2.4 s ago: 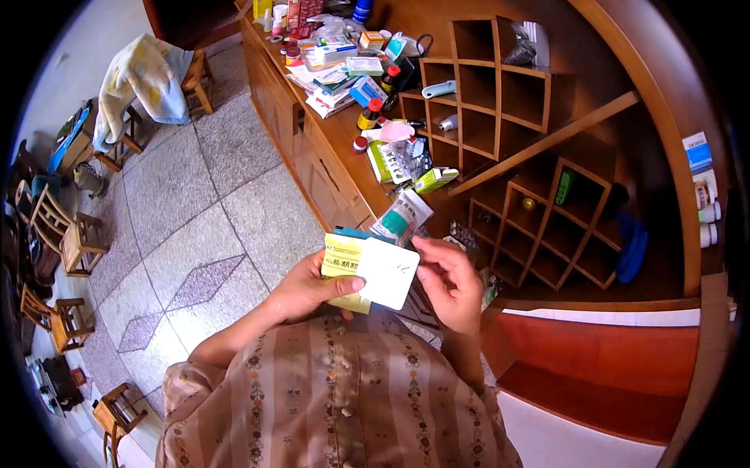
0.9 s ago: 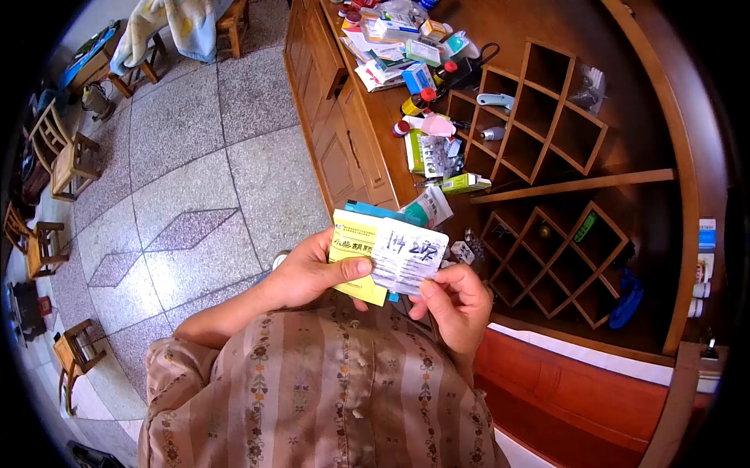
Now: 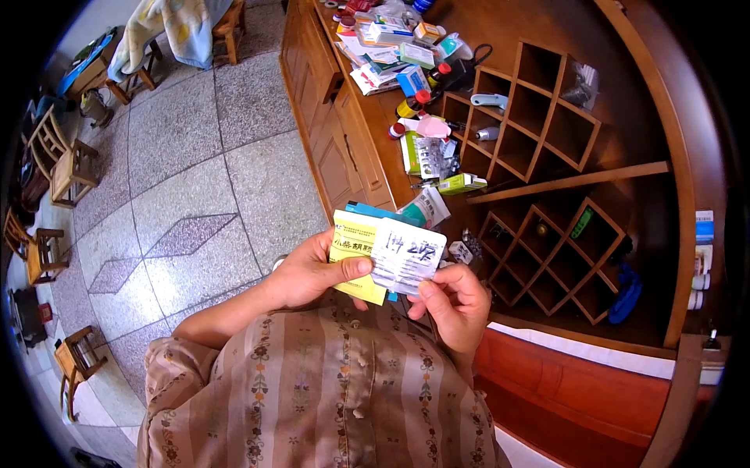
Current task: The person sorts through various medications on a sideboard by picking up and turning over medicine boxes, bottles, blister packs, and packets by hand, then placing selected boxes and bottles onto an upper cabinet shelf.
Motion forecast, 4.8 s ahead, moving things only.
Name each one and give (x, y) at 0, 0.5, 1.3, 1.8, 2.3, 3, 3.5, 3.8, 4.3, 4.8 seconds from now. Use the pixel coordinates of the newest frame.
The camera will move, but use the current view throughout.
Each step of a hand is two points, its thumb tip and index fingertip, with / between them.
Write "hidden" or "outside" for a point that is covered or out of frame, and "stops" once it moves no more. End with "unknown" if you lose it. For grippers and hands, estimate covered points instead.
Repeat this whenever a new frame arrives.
silver blister pack with handwriting: (407, 257) (409, 259) (408, 258) (409, 258) (409, 257) (409, 256) (508, 283) (496, 269) (401, 231) (388, 229)
yellow and teal medicine sachets: (359, 254) (361, 254) (361, 254) (362, 253) (361, 252) (361, 251) (369, 248) (360, 245) (338, 238) (349, 232)
left hand: (368, 261)/(380, 245) (373, 261)/(383, 245) (372, 260)/(382, 245) (372, 260)/(382, 245) (372, 259)/(383, 244) (371, 258)/(382, 244) (371, 255)/(381, 236) (362, 252)/(370, 235) (344, 244)/(350, 227) (366, 244)/(367, 226)

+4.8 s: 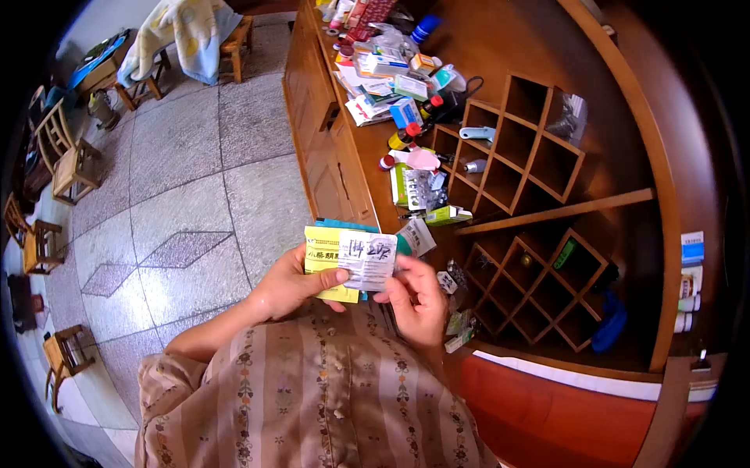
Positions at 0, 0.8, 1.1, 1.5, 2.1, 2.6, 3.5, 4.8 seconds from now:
silver blister pack with handwriting: (367, 260) (388, 273) (492, 273) (692, 331) hidden hidden (672, 318) (672, 318)
yellow and teal medicine sachets: (330, 261) (347, 268) (338, 252) (368, 249) (369, 252) (372, 260) (427, 271) (687, 249)
left hand: (344, 272)/(348, 256) (360, 280)/(367, 261) (344, 266)/(352, 246) (374, 263)/(376, 251) (379, 262)/(387, 249) (368, 271)/(385, 246) (431, 289)/(442, 254) (686, 250)/(686, 234)
right hand: (387, 283)/(392, 266) (393, 309)/(403, 291) (499, 309)/(511, 299) (682, 351)/(687, 348) (675, 343)/(684, 337) (425, 289)/(439, 251) (458, 308)/(470, 294) (508, 415)/(512, 408)

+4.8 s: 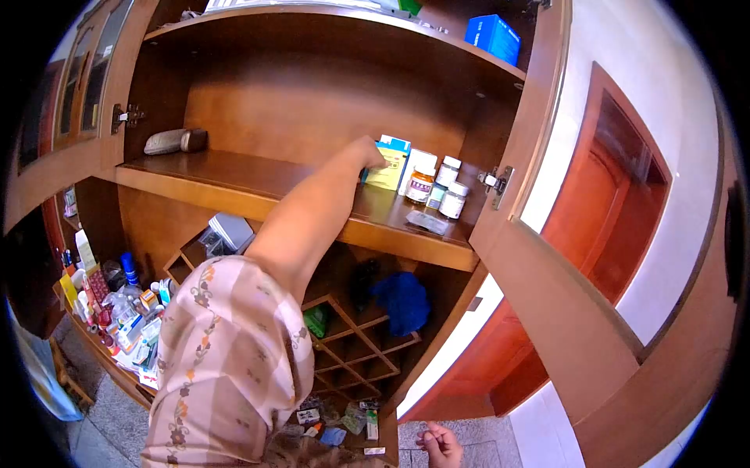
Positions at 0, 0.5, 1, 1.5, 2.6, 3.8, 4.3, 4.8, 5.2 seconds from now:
lime green medicine box: (251, 385) (251, 385) (251, 385) (251, 385) (254, 392) (238, 422) (212, 417) (217, 424) (221, 446)
left hand: (386, 167)/(375, 158) (382, 158)/(379, 158) (387, 149)/(380, 151) (200, 355)/(201, 348) (184, 465)/(186, 464) (220, 444)/(218, 414) (206, 438)/(201, 418) (212, 439)/(200, 415) (191, 431)/(188, 416)
right hand: (431, 438)/(431, 427) (424, 441)/(423, 432) (413, 438)/(411, 430) (368, 428)/(366, 423) (251, 376)/(234, 371) (226, 389)/(216, 389) (214, 408)/(194, 385) (214, 417)/(206, 397) (219, 435)/(210, 417)

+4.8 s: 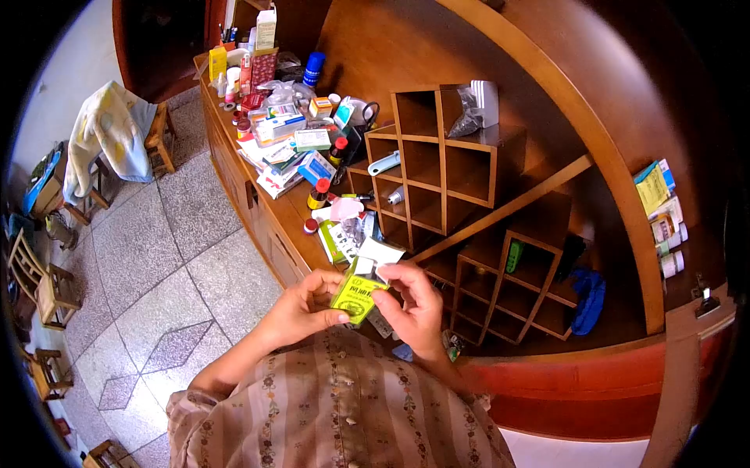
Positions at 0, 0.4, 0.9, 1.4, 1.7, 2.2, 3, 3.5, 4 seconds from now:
lime green medicine box: (356, 296) (345, 320) (347, 320) (353, 322) (389, 328) (671, 142) (641, 158) stops
left hand: (345, 316)/(346, 278) (333, 301)/(340, 279) (334, 299)/(341, 290) (329, 308)/(331, 301) (357, 322)/(371, 296) (670, 130)/(676, 111) (630, 162)/(627, 144) (704, 168)/(690, 143) (271, 286)/(271, 288)
right hand: (375, 297)/(384, 270) (359, 317)/(363, 290) (357, 318)/(360, 285) (354, 318)/(353, 300) (390, 320)/(391, 298) (511, 370)/(534, 350) (492, 391)/(494, 380) (481, 370)/(481, 363) (404, 276)/(409, 264)

